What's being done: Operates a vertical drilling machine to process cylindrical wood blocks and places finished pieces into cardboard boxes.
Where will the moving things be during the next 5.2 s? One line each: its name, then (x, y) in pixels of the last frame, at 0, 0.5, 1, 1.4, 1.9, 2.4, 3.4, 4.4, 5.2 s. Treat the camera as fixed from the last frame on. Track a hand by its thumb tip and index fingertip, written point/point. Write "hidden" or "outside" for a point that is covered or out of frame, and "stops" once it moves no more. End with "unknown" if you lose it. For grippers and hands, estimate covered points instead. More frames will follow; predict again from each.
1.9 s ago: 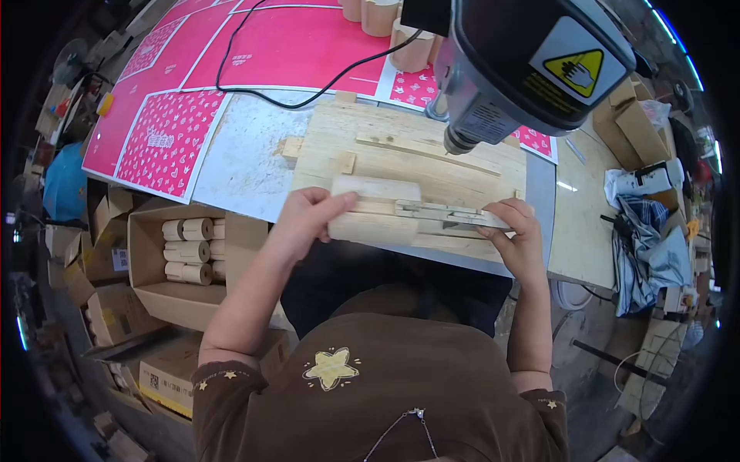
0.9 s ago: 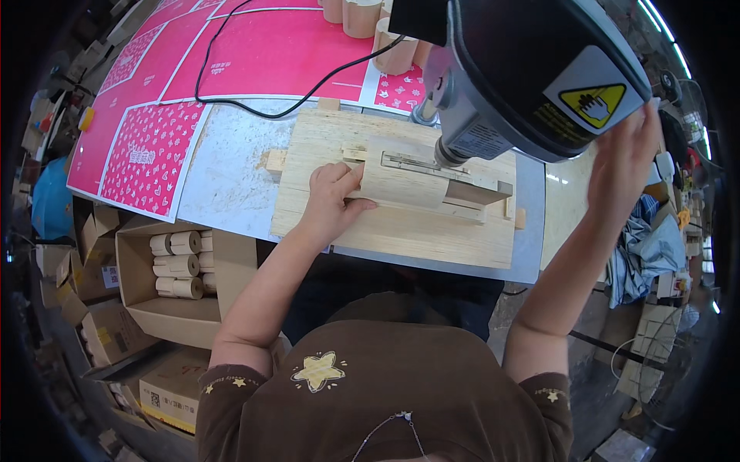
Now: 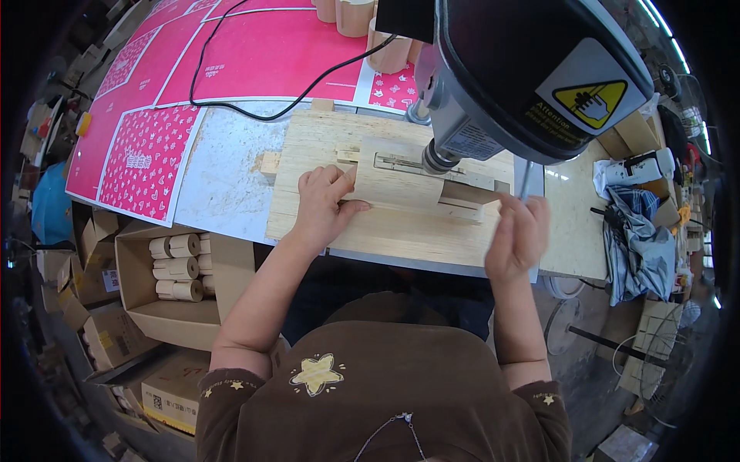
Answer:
fluted wooden cylinder block: (399, 173) (431, 178) (432, 178) (436, 177) (371, 198) (329, 212) (402, 172) (402, 175) (430, 178)
wooden drilling jig with guide bar: (447, 186) (474, 190) (475, 189) (480, 192) (446, 212) (436, 221) (452, 183) (449, 187) (474, 192)
drill press feed lever with red knob: (523, 199) (623, 115) (519, 194) hidden hidden hidden hidden (520, 193) (543, 208)
left hand: (363, 206)/(362, 168) (391, 209)/(392, 170) (393, 210)/(392, 173) (405, 212)/(400, 176) (338, 221)/(333, 197) (304, 205)/(303, 212) (371, 210)/(366, 174) (367, 209)/(364, 170) (395, 212)/(388, 180)
right hand: (509, 212)/(509, 198) (627, 76)/(608, 77) (497, 206)/(502, 193) (604, 59)/(610, 55) (487, 223)/(492, 206) (480, 228)/(480, 213) (517, 171)/(531, 139) (503, 204)/(501, 194) (533, 211)/(525, 206)

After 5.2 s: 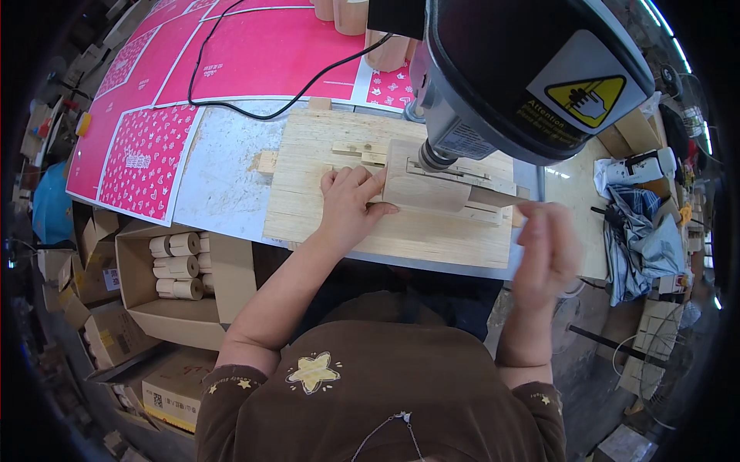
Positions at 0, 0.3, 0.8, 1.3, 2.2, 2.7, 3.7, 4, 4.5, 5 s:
fluted wooden cylinder block: (428, 177) (428, 176) (432, 176) (255, 200) (217, 259) (221, 238) hidden hidden (190, 249) (190, 249)
fluted wooden cylinder block: hidden hidden hidden hidden hidden hidden hidden (519, 78) (533, 104) (454, 275)
wooden drilling jig with guide bar: (473, 191) (473, 188) (474, 191) (422, 232) (449, 221) (454, 231) (445, 226) stops
drill press feed lever with red knob: (541, 208) (520, 194) hidden hidden hidden hidden hidden (586, 62) stops
left hand: (393, 211)/(386, 178) (394, 210)/(384, 181) (402, 207)/(396, 179) (221, 231)/(223, 214) (211, 264)/(220, 262) (217, 240)/(225, 232) (147, 242)/(161, 253) (186, 245)/(203, 266) (250, 265)/(255, 267) (425, 325)/(373, 233)
right hand: (531, 211)/(523, 205) (511, 204)/(507, 195) (558, 120)/(559, 92) (496, 232)/(496, 211) (508, 225)/(517, 201) (518, 237)/(528, 219) (554, 156)/(557, 145) (526, 77)/(543, 65) (530, 109)/(558, 97) (448, 319)/(530, 217)

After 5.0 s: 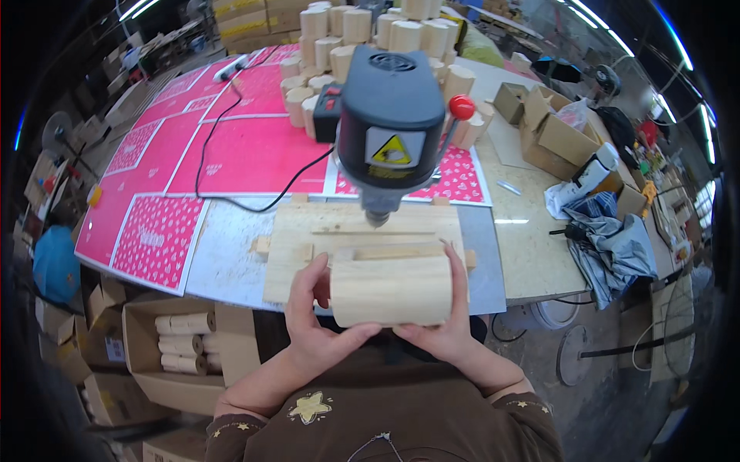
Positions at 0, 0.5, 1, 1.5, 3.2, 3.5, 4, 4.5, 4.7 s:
fluted wooden cylinder block: (391, 289) (293, 275) (363, 266) (378, 245) (363, 242) (388, 241) (389, 241) (385, 241) (378, 241)
wooden drilling jig with guide bar: (399, 249) (397, 274) (403, 266) (415, 243) (403, 245) (425, 242) (426, 241) (424, 243) (416, 244)
drill press feed lever with red knob: (458, 115) hidden hidden hidden (494, 143) (495, 149) (447, 229) hidden hidden
left hand: (381, 332)/(329, 263) (279, 263)/(264, 251) (344, 277)/(325, 250) (361, 286)/(347, 243) (338, 273)/(335, 246) (362, 272)/(360, 240) (362, 271)/(361, 246) (367, 270)/(356, 247) (355, 266)/(347, 246)
right hand: (397, 325)/(444, 241) (430, 274)/(439, 247) (423, 268)/(423, 252) (426, 246)/(430, 229) (473, 139)/(467, 134) (478, 132)/(474, 128) (430, 242)/(430, 237) (463, 135)/(464, 124) (430, 249)/(432, 233)

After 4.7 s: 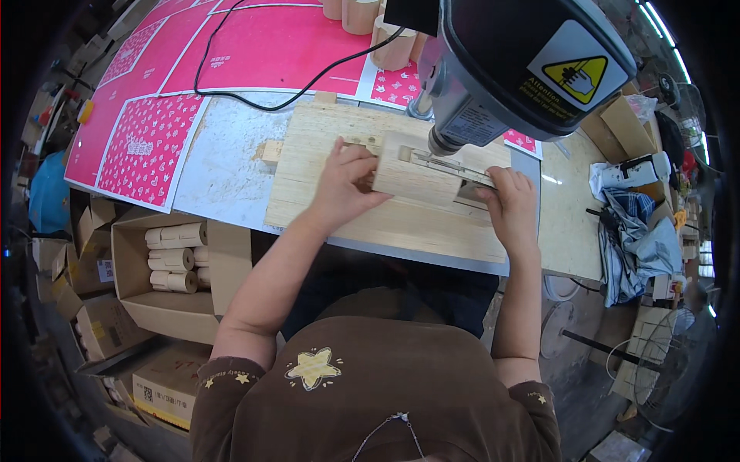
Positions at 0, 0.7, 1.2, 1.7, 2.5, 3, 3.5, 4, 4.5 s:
fluted wooden cylinder block: (419, 169) (340, 201) (408, 198) (421, 168) (400, 166) (400, 168) (433, 172) stops
wooden drilling jig with guide bar: (465, 184) (425, 210) (451, 206) (463, 179) (447, 179) (446, 180) (477, 185) stops
drill press feed lever with red knob: hidden hidden hidden hidden (614, 128) (514, 181) (515, 182) (515, 182) hidden
left hand: (384, 193)/(379, 167) (317, 181)/(314, 199) (373, 183)/(369, 204) (386, 220)/(380, 167) (364, 200)/(365, 164) (364, 199)/(364, 173) (395, 202)/(394, 175) (392, 204)/(392, 175) (402, 201)/(398, 173)
right hand: (479, 193)/(487, 176) (464, 215)/(468, 196) (463, 212)/(468, 193) (473, 186)/(481, 165) (619, 84)/(607, 73) (492, 191)/(492, 177) (614, 56)/(605, 55) (490, 194)/(491, 183) (594, 53)/(598, 42)

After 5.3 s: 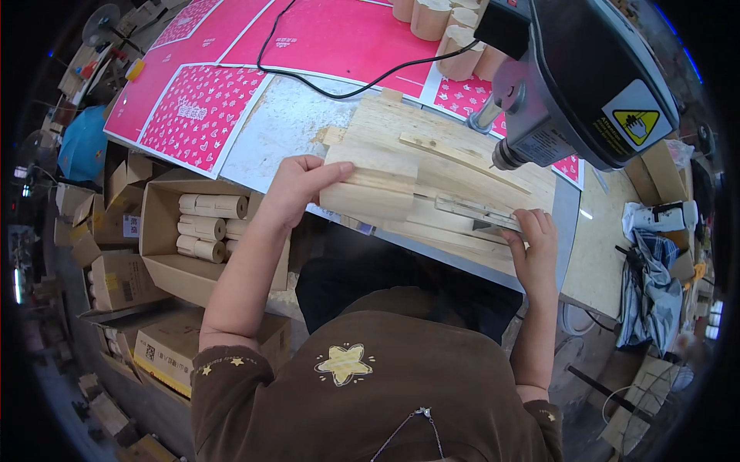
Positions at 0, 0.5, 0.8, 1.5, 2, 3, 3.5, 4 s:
fluted wooden cylinder block: (370, 182) (460, 201) (479, 180) (456, 171) (454, 173) (479, 183) stops
wooden drilling jig with guide bar: (468, 221) (497, 218) (515, 195) (499, 192) (496, 195) (519, 204) stops
drill press feed lever with red knob: hidden hidden hidden hidden (562, 215) (592, 223) (602, 226) hidden
left hand: (351, 165)/(341, 181) (436, 217)/(428, 198) (434, 219)/(444, 167) (421, 199)/(425, 158) (417, 199)/(420, 164) (442, 207)/(444, 169) (442, 206)/(445, 168) (446, 202)/(441, 174)
right hand: (507, 232)/(516, 217) (509, 227)/(519, 209) (523, 210)/(534, 188) (672, 99)/(667, 89) (545, 220)/(545, 202) (587, 226)/(576, 221) (608, 215)/(600, 201) (547, 187)/(562, 160)

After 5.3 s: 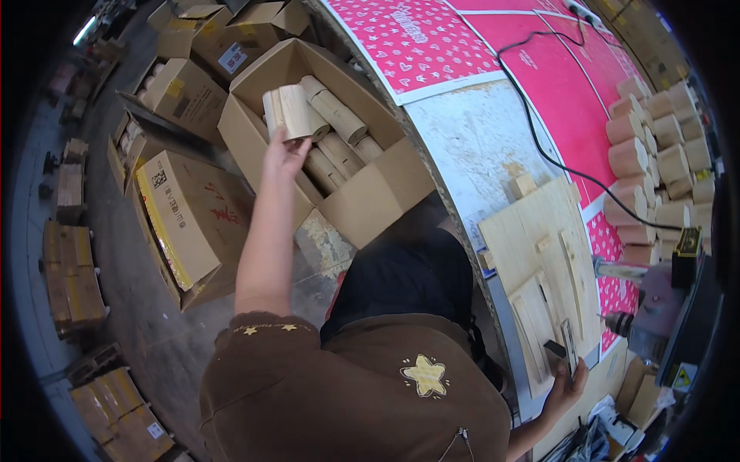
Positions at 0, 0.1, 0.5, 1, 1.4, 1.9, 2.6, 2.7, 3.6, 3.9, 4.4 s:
fluted wooden cylinder block: (288, 113) (300, 123) (336, 153) hidden hidden hidden hidden hidden (370, 183) stops
fluted wooden cylinder block: hidden hidden hidden hidden hidden (650, 303) (631, 321) (634, 348) (545, 248) (540, 278) (555, 317)
wooden drilling jig with guide bar: (547, 335) (550, 334) (554, 356) (547, 323) (555, 338) (555, 338) (555, 338) (555, 338) (556, 333) (549, 329) (553, 347)
left hand: (280, 124)/(287, 124) (295, 132)/(300, 132) (332, 154)/(340, 159) (322, 152)/(324, 155) (327, 107)/(330, 114) (325, 94)/(326, 109) (495, 172)/(488, 169) (545, 215)/(547, 185) (555, 229)/(551, 180) (549, 257)/(550, 229) (530, 320)/(558, 271)
right hand: (562, 367)/(576, 359) (563, 368)/(577, 360) (565, 388)/(579, 381) (553, 372)/(565, 365) (625, 359)/(633, 356) (658, 295)/(665, 306) (635, 324)/(646, 330) (635, 362)/(638, 358) (560, 369)/(583, 364) (559, 362)/(576, 358) (553, 359)/(569, 356)

